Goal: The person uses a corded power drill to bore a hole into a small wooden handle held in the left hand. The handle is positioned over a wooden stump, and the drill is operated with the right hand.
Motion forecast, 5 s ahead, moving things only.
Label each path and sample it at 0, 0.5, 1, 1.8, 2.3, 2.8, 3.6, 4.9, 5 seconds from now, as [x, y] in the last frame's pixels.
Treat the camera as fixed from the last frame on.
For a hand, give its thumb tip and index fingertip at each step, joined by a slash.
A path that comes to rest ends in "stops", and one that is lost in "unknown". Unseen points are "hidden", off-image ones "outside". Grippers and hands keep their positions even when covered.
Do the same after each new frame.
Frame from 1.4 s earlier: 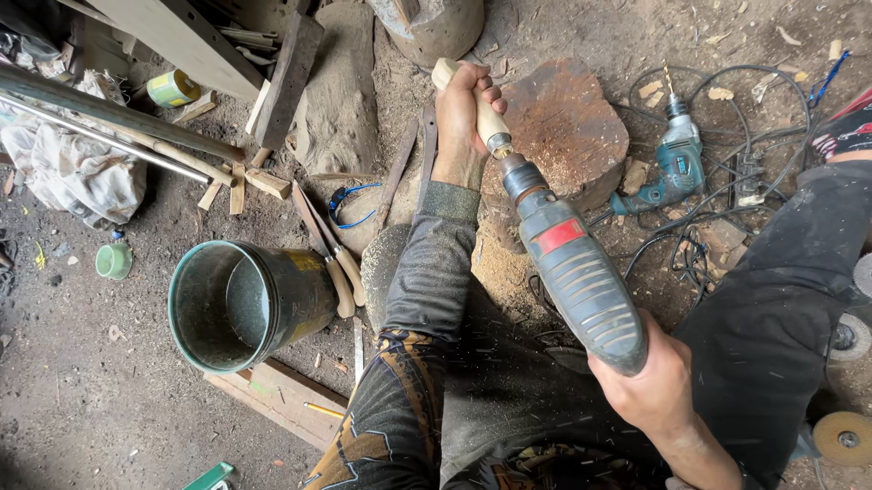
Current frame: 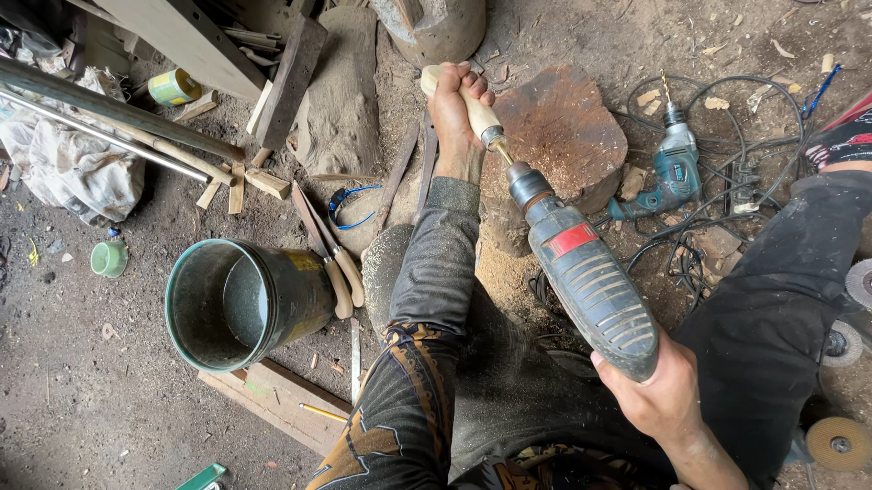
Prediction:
grey corded power drill with red label: [586, 272] [608, 296] [602, 300] [578, 299] [574, 287] [587, 288] [599, 280] [593, 283] [590, 287]
pale wooden handle with metal ferrule: [470, 103] [459, 87] [451, 86] [466, 94] [481, 98] [469, 93] [472, 98] [494, 107] [494, 105]
left hand: [453, 67]/[463, 67] [444, 64]/[450, 69] [448, 56]/[437, 27] [476, 69]/[458, 15] [491, 79]/[474, 23] [480, 76]/[462, 17] [474, 78]/[451, 36] [498, 85]/[481, 39] [496, 83]/[480, 39]
right hand: [598, 357]/[608, 326] [614, 383]/[617, 364] [614, 390]/[614, 372] [594, 379]/[600, 351] [587, 372]/[596, 341] [593, 382]/[591, 363] [593, 374]/[588, 366] [592, 372]/[597, 356] [595, 375]/[603, 354]

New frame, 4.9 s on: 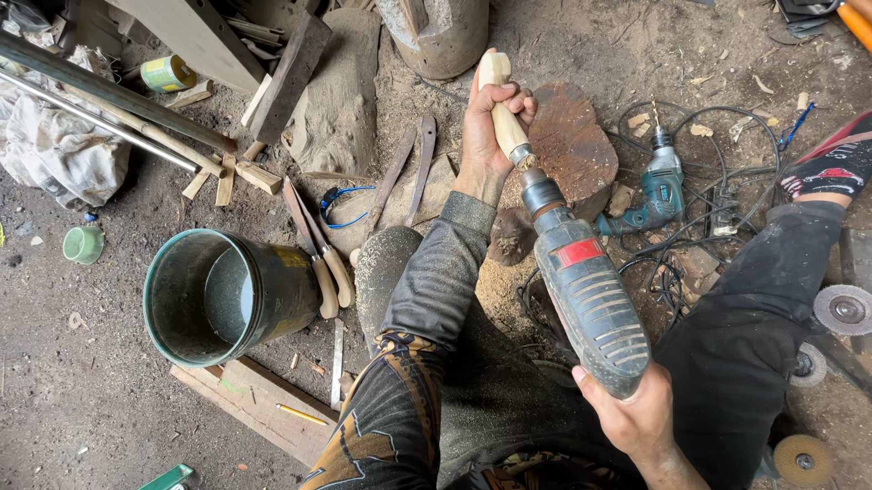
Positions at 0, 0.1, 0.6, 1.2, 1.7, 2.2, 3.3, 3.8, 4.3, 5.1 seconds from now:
grey corded power drill with red label: [586, 286] [583, 289] [586, 298] [600, 293] [601, 290] [599, 284] [708, 271] [677, 276] [608, 312] [598, 311]
pale wooden handle with metal ferrule: [503, 112] [502, 110] [493, 107] [497, 111] [488, 108] [494, 115] [512, 137] [499, 120] [437, 135] [427, 129]
left hand: [509, 91]/[495, 46] [507, 89]/[495, 46] [500, 87]/[485, 33] [508, 92]/[491, 45] [499, 89]/[481, 52] [503, 98]/[487, 53] [512, 134]/[490, 116] [511, 143]/[499, 128] [419, 114]/[442, 108] [415, 100]/[423, 85]
right hand: [580, 371]/[586, 356] [583, 374]/[591, 354] [584, 385]/[587, 371] [595, 379]/[592, 363] [593, 376]/[587, 370] [594, 374]/[591, 364] [674, 363]/[675, 336] [654, 364]/[653, 346] [618, 400]/[613, 362] [613, 398]/[608, 370]

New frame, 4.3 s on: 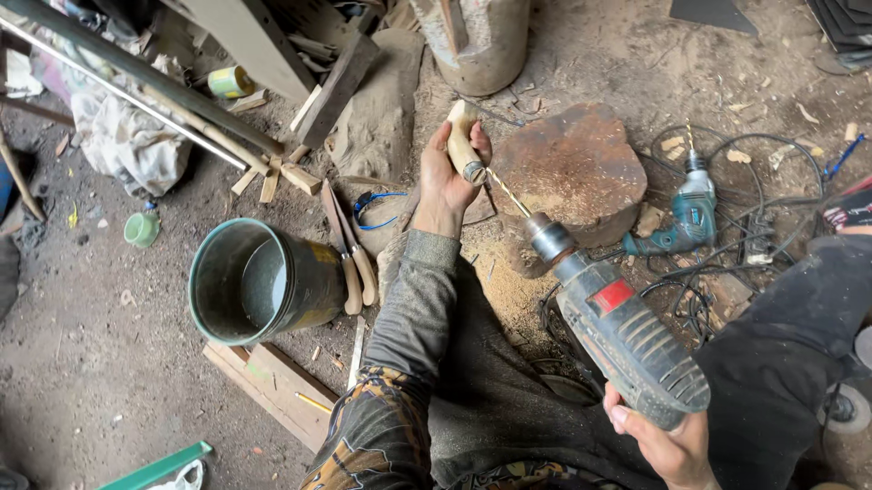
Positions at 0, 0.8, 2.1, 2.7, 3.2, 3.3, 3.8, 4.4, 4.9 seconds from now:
grey corded power drill with red label: [619, 324] [609, 322] [583, 295] [579, 290] [593, 293] [594, 293] [596, 298] [596, 308] [592, 300]
left hand: [448, 123]/[470, 118] [445, 109]/[454, 96] [442, 110]/[466, 105] [443, 111]/[464, 105] [434, 122]/[455, 113] [435, 122]/[455, 114] [438, 126]/[457, 117] [445, 118]/[467, 109] [445, 121]/[466, 113]
right hand: [623, 411]/[621, 373] [618, 409]/[615, 380] [581, 381]/[577, 364] [579, 380]/[576, 368] [592, 382]/[586, 356] [594, 382]/[589, 357] [593, 386]/[585, 359] [593, 397]/[586, 379] [590, 391]/[580, 366]

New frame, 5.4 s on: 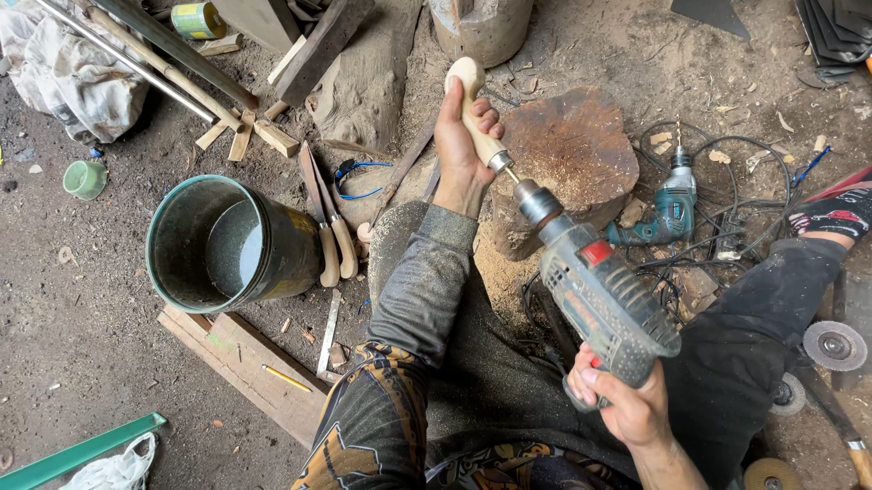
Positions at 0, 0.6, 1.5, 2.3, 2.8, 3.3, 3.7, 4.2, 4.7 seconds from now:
grey corded power drill with red label: [599, 289] [595, 270] [600, 290] [593, 295] [596, 297] [594, 298] [604, 297] [692, 319] [666, 296]
pale wooden handle with metal ferrule: [476, 118] [495, 120] [490, 132] [490, 135] [494, 141] [495, 141] [478, 129] [504, 141] [484, 116]
left hand: [455, 83]/[480, 77] [475, 86]/[493, 83] [472, 99]/[491, 99] [471, 102]/[488, 105] [481, 101]/[499, 105] [480, 103]/[496, 107] [460, 100]/[474, 103] [522, 141]/[512, 129] [482, 94]/[495, 91]
right hand: [590, 374]/[582, 348] [585, 353]/[581, 327] [593, 371]/[585, 347] [581, 373]/[576, 350] [585, 372]/[581, 349] [580, 373]/[576, 349] [599, 381]/[593, 352] [667, 385]/[669, 358] [651, 376]/[653, 336]

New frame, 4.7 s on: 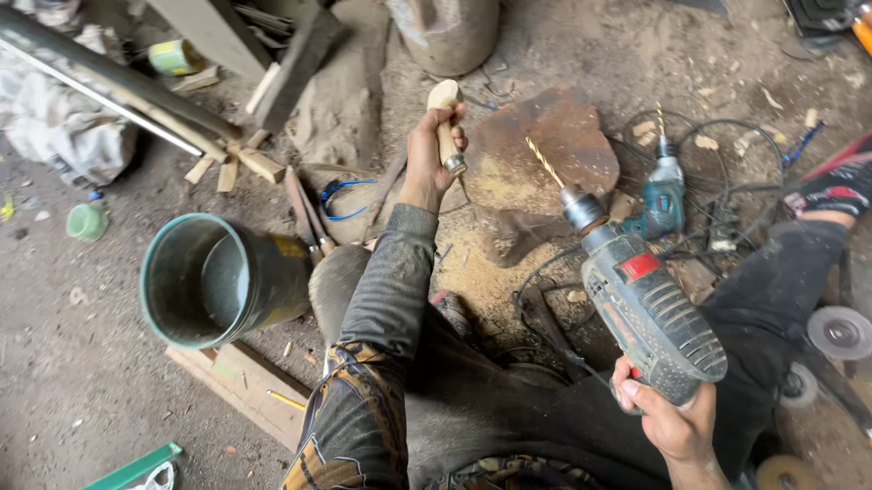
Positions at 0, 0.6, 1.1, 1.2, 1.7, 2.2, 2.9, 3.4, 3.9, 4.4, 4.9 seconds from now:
grey corded power drill with red label: [643, 302] [583, 334] [565, 308] [567, 309] [573, 310] [564, 314] [560, 311] [571, 324] [565, 327] [553, 316] [550, 315]
pale wooden handle with metal ferrule: [447, 128] [386, 133] [391, 131] [391, 134] [384, 126] [394, 133] [402, 143] [394, 134] [383, 129] [391, 135] [403, 141]
left hand: [441, 107]/[454, 101] [367, 97]/[374, 95] [372, 105]/[377, 107] [373, 102]/[376, 107] [377, 102]/[366, 93] [390, 108]/[375, 97] [398, 121]/[388, 121] [390, 111]/[378, 105] [376, 102]/[365, 86] [387, 110]/[374, 101] [402, 115]/[393, 114]
right hand: [634, 387]/[633, 344] [586, 419]/[583, 373] [577, 391]/[573, 375] [579, 392]/[574, 374] [584, 395]/[580, 376] [570, 394]/[567, 375] [563, 391]/[559, 374] [575, 408]/[573, 384] [581, 413]/[579, 390] [567, 400]/[568, 379] [561, 394]/[560, 376]

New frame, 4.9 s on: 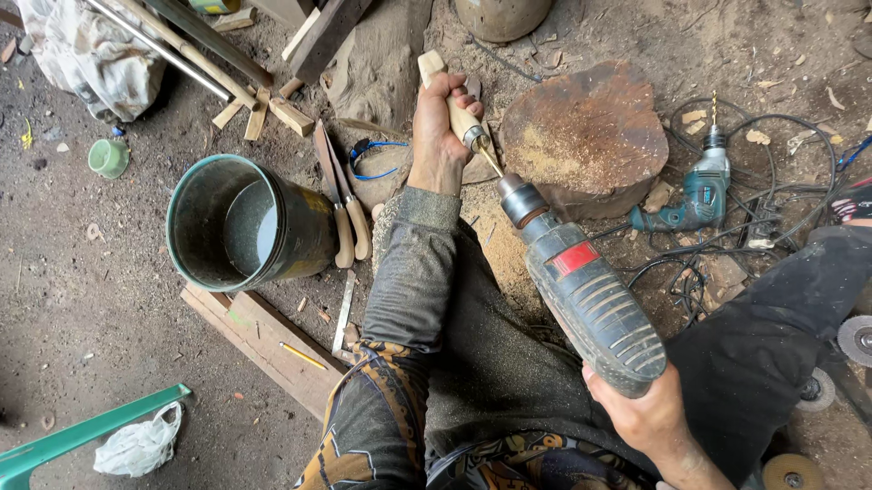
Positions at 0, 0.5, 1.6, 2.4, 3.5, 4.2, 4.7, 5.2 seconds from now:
grey corded power drill with red label: [587, 293] [588, 294] [585, 286] [592, 296] [590, 303] [588, 307] [601, 308] [604, 300]
pale wooden handle with metal ferrule: [454, 103] [455, 112] [480, 119] [481, 121] [483, 119] [485, 122] [488, 120] [490, 129]
left hand: [457, 76]/[447, 74] [460, 86]/[450, 89] [488, 93]/[473, 79] [488, 98]/[474, 89] [491, 99]/[481, 94] [493, 98]/[484, 95] [496, 95]/[483, 70] [495, 107]/[484, 88]
right hand: [591, 371]/[591, 354] [588, 374]/[587, 361] [586, 367]/[588, 355] [590, 378]/[591, 364] [590, 384]/[593, 375] [591, 387]/[596, 370] [609, 386]/[613, 368] [607, 374]/[610, 362]

